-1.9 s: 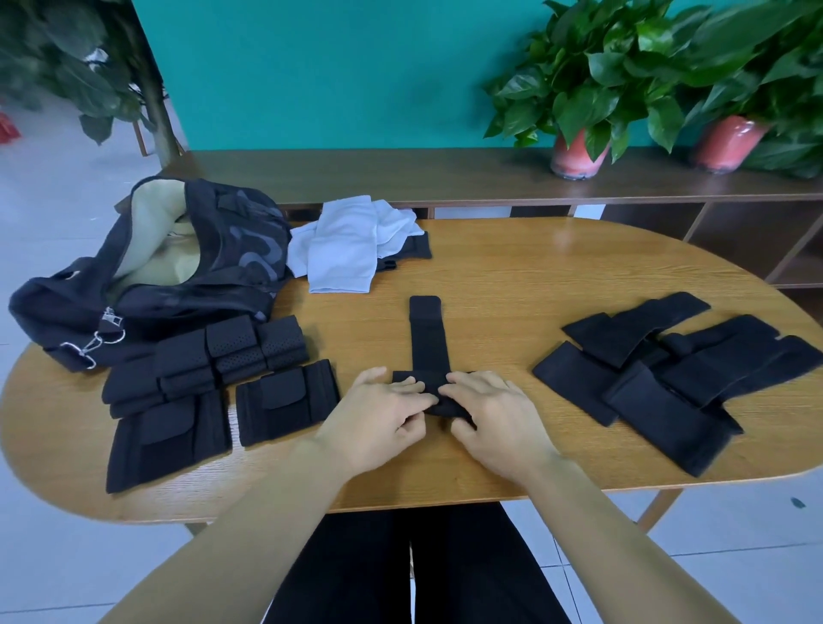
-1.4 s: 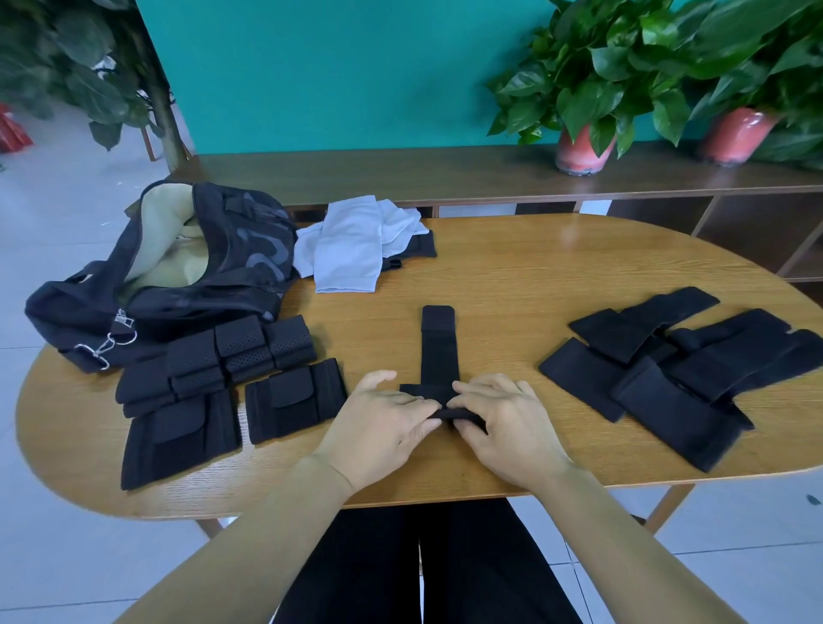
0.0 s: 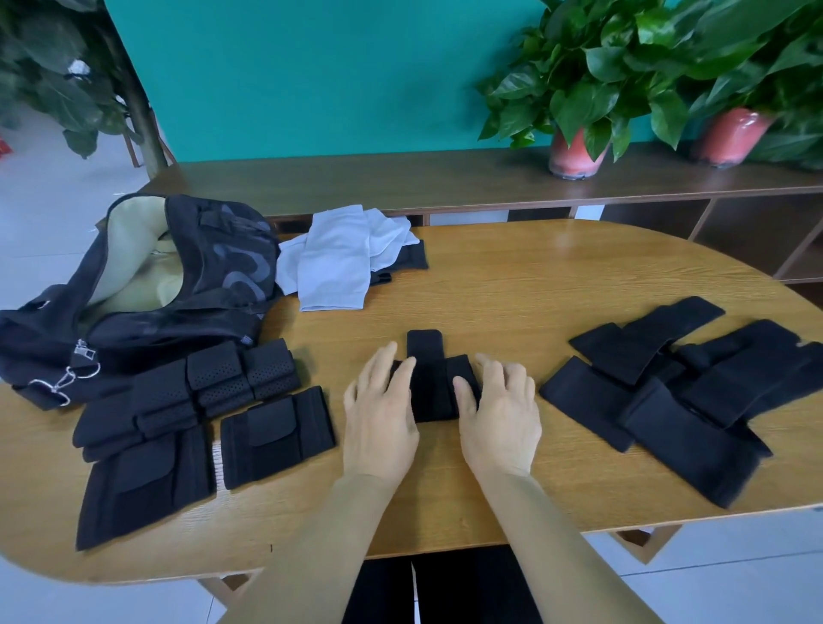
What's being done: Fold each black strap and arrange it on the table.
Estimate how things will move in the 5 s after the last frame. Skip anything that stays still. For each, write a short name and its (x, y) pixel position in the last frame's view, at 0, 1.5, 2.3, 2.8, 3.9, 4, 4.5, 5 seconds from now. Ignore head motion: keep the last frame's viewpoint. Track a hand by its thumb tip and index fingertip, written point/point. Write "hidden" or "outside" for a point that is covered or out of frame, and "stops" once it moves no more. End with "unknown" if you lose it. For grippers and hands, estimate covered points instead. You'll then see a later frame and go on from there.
black wrist strap: (433, 386) (445, 444) (445, 436) (450, 431) (173, 464) (172, 464) (176, 466) (162, 466)
left hand: (400, 400)/(407, 361) (424, 464)/(429, 423) (407, 441)/(401, 401) (403, 429)/(407, 442) (101, 477)/(78, 480) (96, 478)/(83, 480) (113, 511)/(151, 473) (284, 445)/(307, 411)
right hand: (459, 379)/(478, 362) (449, 406)/(431, 407) (485, 413)/(486, 373) (479, 418)/(478, 413) (190, 425)/(204, 398) (187, 425)/(201, 398) (185, 490)/(172, 471) (353, 430)/(334, 420)

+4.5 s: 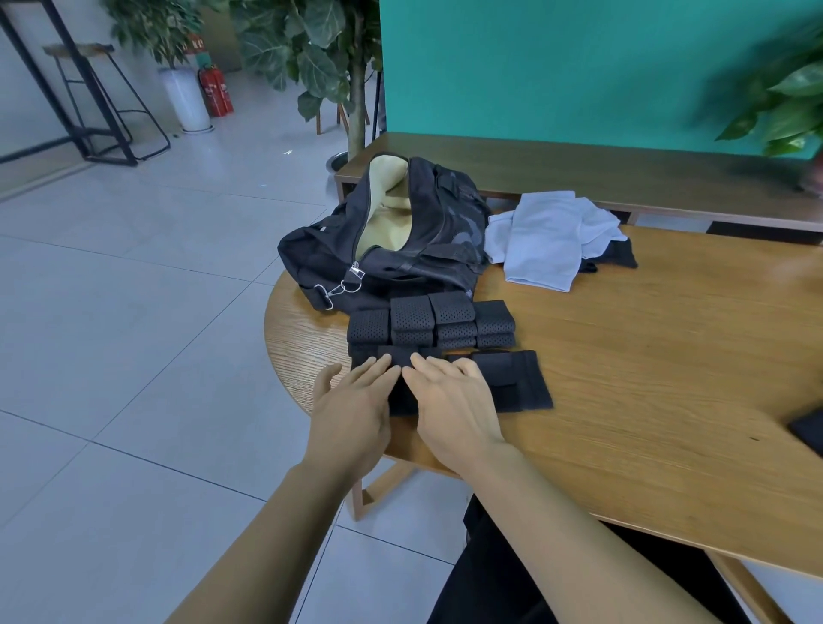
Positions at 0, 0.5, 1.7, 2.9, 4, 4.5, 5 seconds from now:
black wrist strap: (810, 430) (810, 430) (732, 436) (659, 444) (660, 465) (673, 462) (671, 452)
left hand: (375, 399)/(393, 380) (516, 392)/(535, 369) (745, 464)/(750, 437) (727, 455)/(705, 426) (704, 464)/(698, 449) (734, 488)/(718, 441) (676, 450)/(695, 435)
right hand: (427, 401)/(410, 384) (586, 398)/(558, 385) outside outside (716, 388)/(697, 355) (767, 382)/(736, 346) (768, 493)/(741, 427)

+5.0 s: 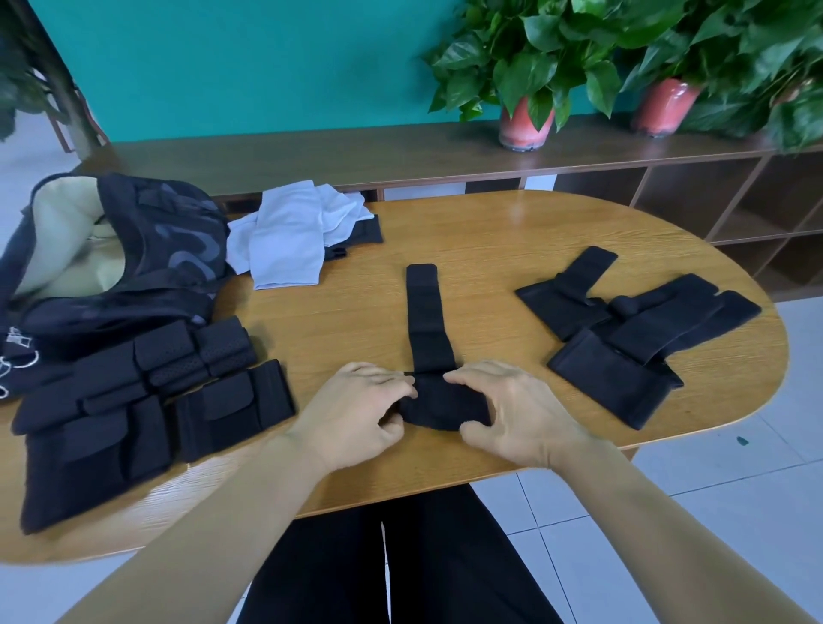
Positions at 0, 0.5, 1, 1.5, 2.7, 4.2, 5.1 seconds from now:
black wrist strap: (441, 398) (435, 365) (425, 340) (423, 347) (416, 354) (405, 363) (408, 392)
left hand: (401, 410)/(420, 387) (398, 401)/(412, 366) (403, 343)/(383, 323) (410, 354)/(410, 334) (401, 363)/(391, 362) (376, 371)/(390, 349) (372, 405)/(380, 380)
right hand: (461, 420)/(443, 369) (450, 368)/(450, 368) (446, 337)/(457, 332) (444, 336)/(469, 312) (437, 358)/(442, 367) (429, 369)/(422, 360) (411, 337)/(396, 336)

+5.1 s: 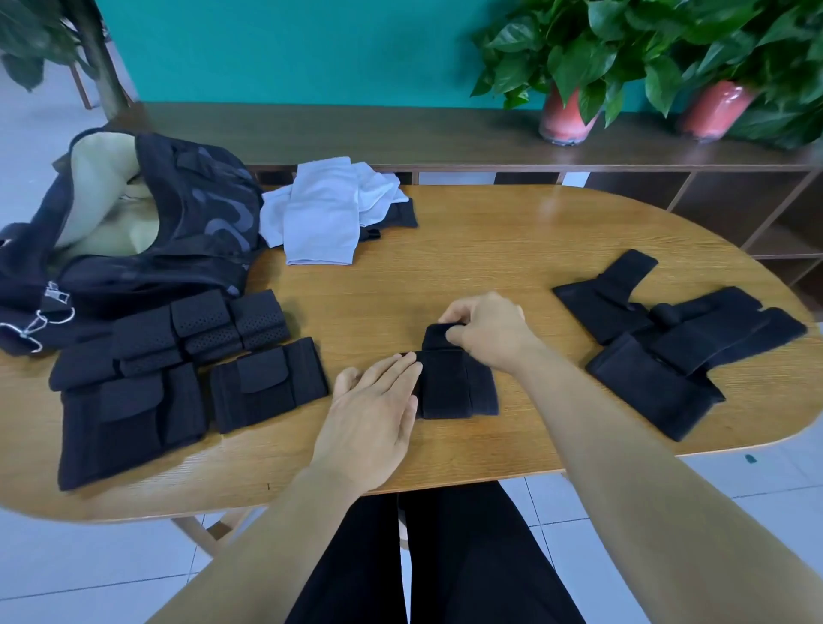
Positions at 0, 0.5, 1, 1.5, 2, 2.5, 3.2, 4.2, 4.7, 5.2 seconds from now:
black wrist strap: (447, 382) (436, 381) (448, 377) (352, 369) (261, 372) (266, 375) (263, 367) stops
black wrist strap: (603, 306) (603, 306) (603, 306) (603, 306) (603, 306) (603, 306) (603, 306) (556, 317) (495, 377) (473, 381)
left hand: (409, 392)/(414, 368) (412, 394)/(419, 363) (416, 363)/(401, 341) (309, 350)/(294, 341) (222, 353)/(214, 359) (249, 423)/(256, 387) (451, 333)/(472, 299) (543, 326)/(562, 314) (477, 389)/(495, 386) (472, 386)/(468, 370)
right hand: (450, 327)/(435, 324) (462, 404)/(445, 390) (456, 368)/(483, 340) (375, 346)/(389, 316) (288, 340)/(309, 311) (289, 397)/(276, 380) (511, 343)/(500, 323) (606, 358)/(623, 330) (544, 350)/(532, 332) (498, 363)/(498, 367)

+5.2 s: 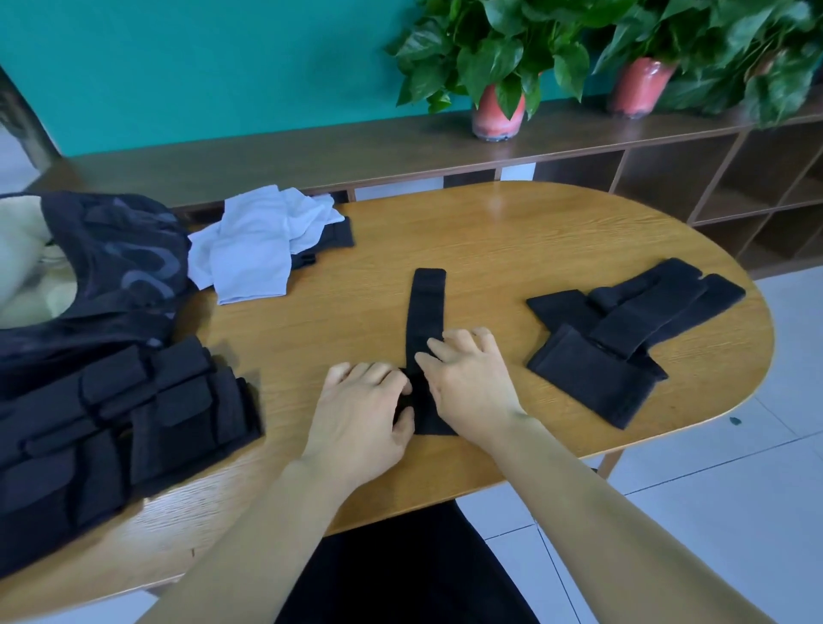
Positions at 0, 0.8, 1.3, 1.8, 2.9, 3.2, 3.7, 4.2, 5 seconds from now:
black wrist strap: (419, 398) (425, 402) (424, 404) (390, 384) (391, 364) (381, 370) (382, 409) (382, 356) (371, 363)
left hand: (409, 405)/(406, 389) (412, 433)/(401, 408) (389, 425)/(402, 396) (359, 388)/(368, 390) (373, 375)/(365, 345) (367, 398)/(380, 361) (339, 424)/(369, 411) (357, 377)/(344, 371) (341, 374)/(352, 341)
right hand: (438, 376)/(439, 380) (408, 336)/(400, 330) (446, 356)/(425, 345) (407, 403)/(411, 376) (407, 362)/(427, 330) (400, 396)/(383, 359) (409, 432)/(393, 404) (391, 365)/(401, 357) (384, 369)/(382, 351)

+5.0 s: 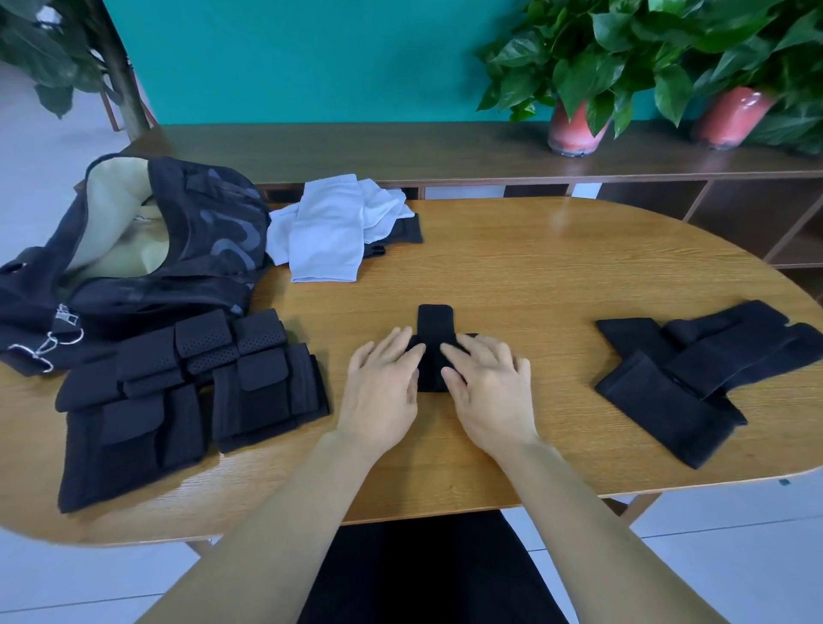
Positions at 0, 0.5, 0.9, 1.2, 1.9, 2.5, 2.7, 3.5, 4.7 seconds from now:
black wrist strap: (435, 360) (432, 392) (439, 396) (441, 394) (423, 396) (427, 395) (435, 395) (412, 379) (132, 433)
left hand: (409, 366)/(422, 336) (405, 407)/(416, 384) (408, 409)/(416, 383) (407, 409)/(415, 386) (407, 412)/(409, 384) (405, 410)/(412, 382) (403, 380)/(386, 357) (374, 365)/(366, 355) (84, 437)/(93, 414)
right hand: (451, 368)/(449, 351) (454, 403)/(443, 388) (438, 338)/(451, 315) (425, 347)/(434, 333) (450, 401)/(442, 413) (451, 411)/(433, 400) (465, 363)/(483, 336) (415, 370)/(447, 342) (161, 414)/(156, 389)

